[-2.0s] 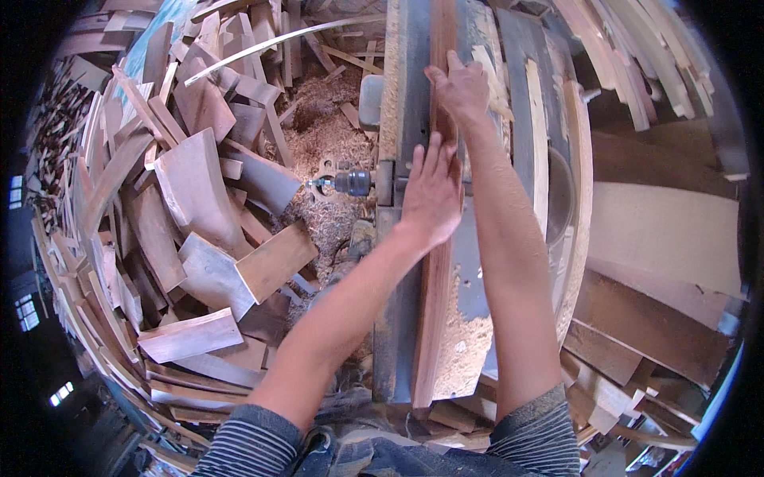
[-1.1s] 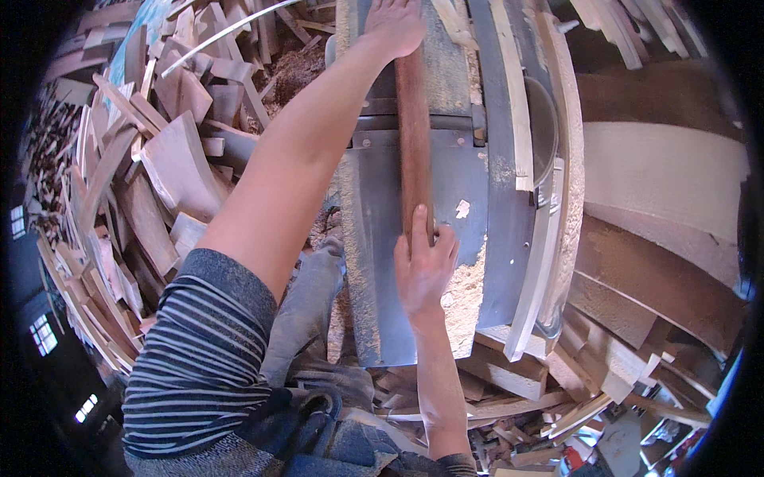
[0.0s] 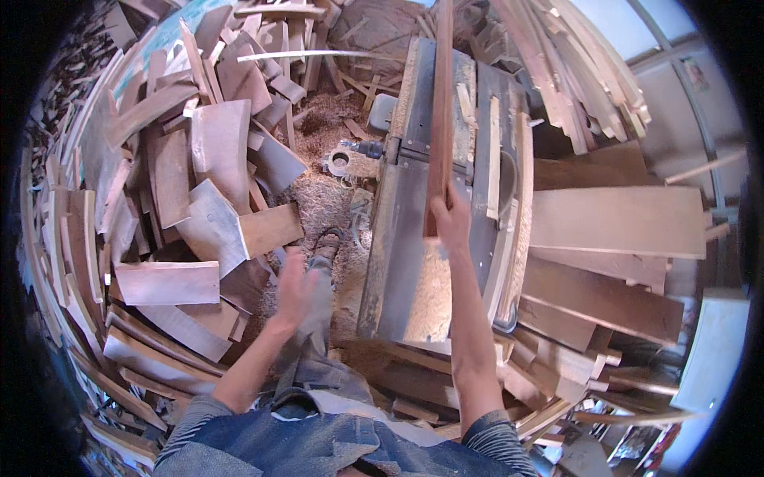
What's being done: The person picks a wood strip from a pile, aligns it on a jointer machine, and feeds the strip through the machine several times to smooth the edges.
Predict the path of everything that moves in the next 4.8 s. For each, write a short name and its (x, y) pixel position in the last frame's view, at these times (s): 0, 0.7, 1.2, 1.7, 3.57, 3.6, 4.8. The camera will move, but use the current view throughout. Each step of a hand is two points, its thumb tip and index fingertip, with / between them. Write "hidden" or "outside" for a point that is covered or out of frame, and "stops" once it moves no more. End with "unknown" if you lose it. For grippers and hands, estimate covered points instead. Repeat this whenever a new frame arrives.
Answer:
long reddish-brown wood strip: (443, 107) (422, 362) (424, 344) (428, 300) (383, 348) (383, 345) (375, 322)
left hand: (315, 272)/(301, 251) (409, 392)/(415, 387) (399, 389)/(406, 385) (394, 386)/(399, 378) (410, 305)/(404, 281) (409, 302)/(403, 279) (408, 232)/(402, 208)
right hand: (434, 200)/(444, 182) (410, 424)/(396, 410) (408, 429)/(383, 416) (400, 420)/(373, 416) (353, 447)/(371, 439) (353, 446)/(371, 439) (349, 415)/(373, 405)

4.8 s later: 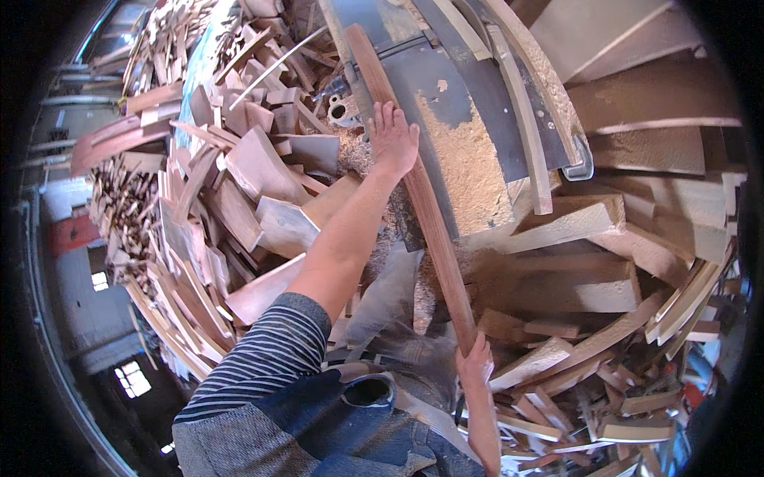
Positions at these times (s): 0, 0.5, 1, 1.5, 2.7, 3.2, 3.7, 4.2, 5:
long reddish-brown wood strip: (434, 233) (427, 216) (419, 186) (411, 159) (392, 73) (392, 70) (396, 49) (389, 58) (382, 25)
left hand: (414, 127)/(395, 110) (390, 78)/(373, 67) (385, 57)/(370, 46) (380, 36)/(368, 25) (354, 25)/(341, 16) (429, 121)/(412, 105) (419, 77)/(409, 65) (404, 52)/(389, 38) (390, 12)/(378, 2)
right hand: (458, 350)/(482, 332) (441, 310)/(467, 285) (418, 249)/(423, 222) (413, 206)/(410, 183) (389, 82)/(385, 66) (377, 41)/(372, 29) (374, 13)/(370, 2) (415, 150)/(415, 128) (392, 76)/(390, 57)

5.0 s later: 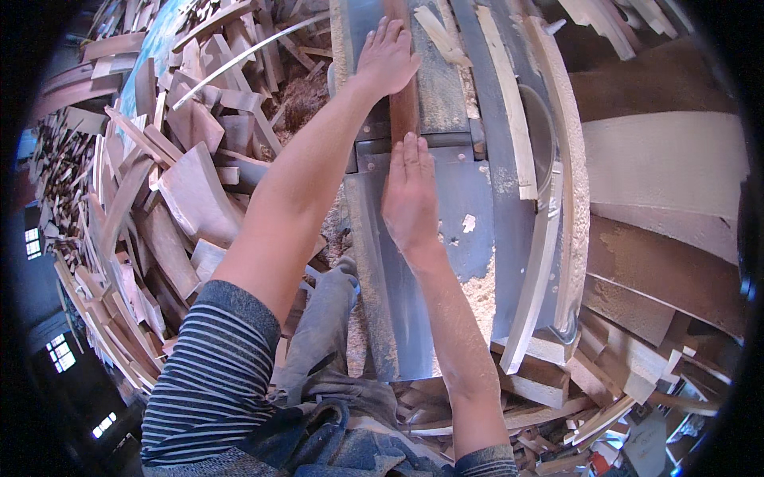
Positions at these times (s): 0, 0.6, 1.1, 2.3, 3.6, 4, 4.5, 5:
long reddish-brown wood strip: (402, 78) (396, 2) (366, 53) hidden (475, 372) (466, 368) (443, 319) (417, 321)
pale square wood stick: (540, 272) (540, 272) (540, 272) (557, 265) (549, 379) stops
left hand: (416, 53)/(403, 29) (272, 154)/(253, 127) (354, 288)/(379, 273) unknown
right hand: (397, 176)/(403, 143) (399, 41)/(400, 19) (390, 200)/(395, 166) (540, 330)/(549, 327) (491, 417)/(448, 415) (478, 425)/(439, 416) (456, 426)/(439, 412) (413, 449)/(424, 411)

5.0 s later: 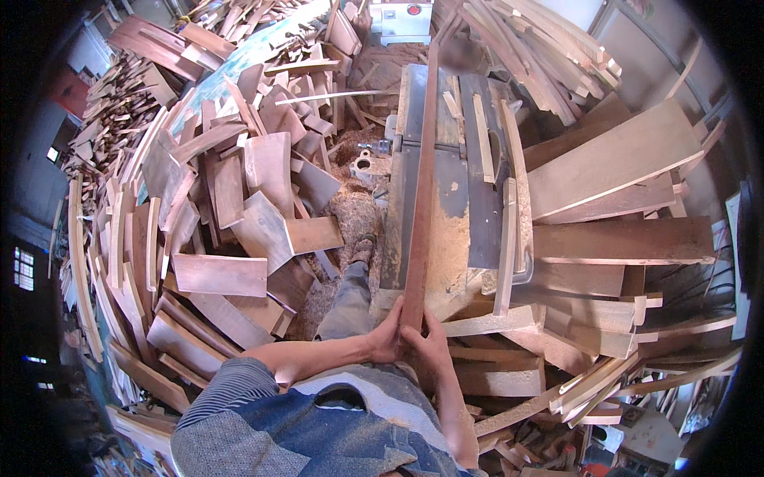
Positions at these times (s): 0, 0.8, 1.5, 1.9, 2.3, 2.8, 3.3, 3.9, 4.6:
long reddish-brown wood strip: (425, 185) (418, 191) (419, 195) (412, 189) (401, 181) (414, 188) (439, 182) (428, 228) (411, 312)
left hand: (399, 299)/(431, 319) (388, 297)/(420, 318) (393, 301)/(420, 322) (383, 300)/(403, 330) (377, 307)/(390, 321) (380, 296)/(408, 326) (426, 303)/(423, 328) (445, 218)/(435, 217) (409, 322)/(397, 303)
right hand: (402, 330)/(415, 301) (396, 331)/(406, 304) (408, 326)/(412, 310) (484, 311)/(506, 306) (500, 300)/(502, 306) (499, 302)/(508, 300) (435, 238)/(432, 243) (405, 374)/(414, 362) (398, 429)/(402, 429)

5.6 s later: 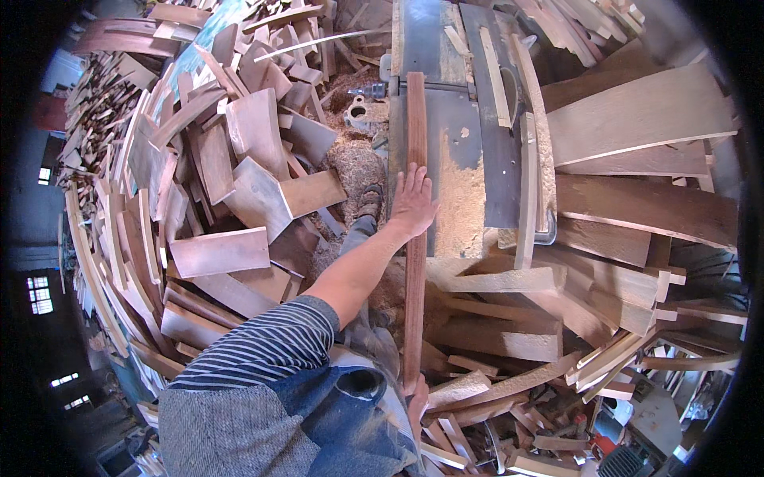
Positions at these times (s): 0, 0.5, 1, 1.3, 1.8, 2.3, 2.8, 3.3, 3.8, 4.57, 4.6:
long reddish-brown wood strip: (415, 244) (408, 218) (410, 204) (410, 190) (410, 165) (416, 129) (418, 106) (422, 102) (425, 83) stops
right hand: (406, 380)/(414, 380) (393, 337)/(418, 321) (396, 289)/(416, 269) (394, 258)/(405, 237) (400, 213)/(404, 194) (409, 165)/(412, 147) (412, 127)/(415, 111) (419, 79)/(422, 66) (420, 46)/(423, 37) (413, 151)/(431, 131) (411, 149)/(430, 129)

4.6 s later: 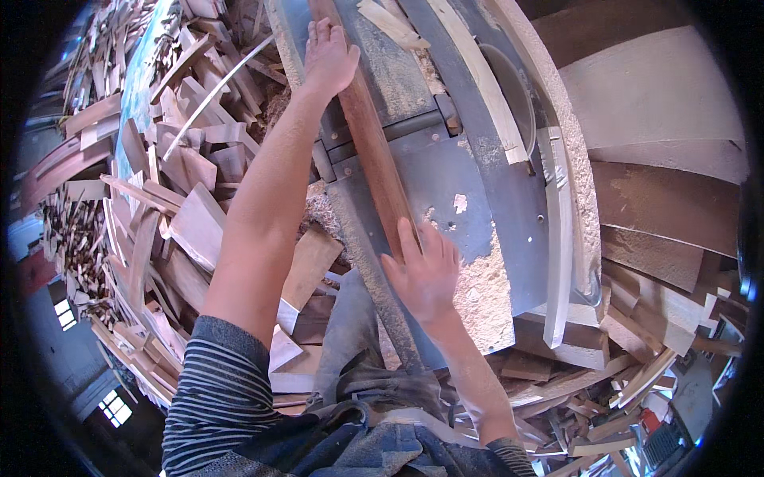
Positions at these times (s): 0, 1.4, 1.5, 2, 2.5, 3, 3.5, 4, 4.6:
long reddish-brown wood strip: (363, 123) (467, 320) (468, 332) (473, 377) (450, 361) (429, 332) (425, 315) (410, 266) (387, 178)
left hand: (352, 46)/(337, 27) (431, 233)/(460, 233) (441, 289)/(466, 278) (456, 356)/(480, 346) (452, 304)/(432, 286) (417, 232)/(393, 207) (389, 146)/(364, 122) (369, 83)/(347, 60) (350, 15)/outside
right hand: (392, 260)/(408, 223) (497, 460)/(496, 445) (494, 449)/(494, 432) (473, 448)/(486, 427) (466, 431)/(480, 418) (451, 419)/(469, 401) (432, 379)/(442, 360) (417, 317)/(413, 296) (389, 229)/(384, 201)

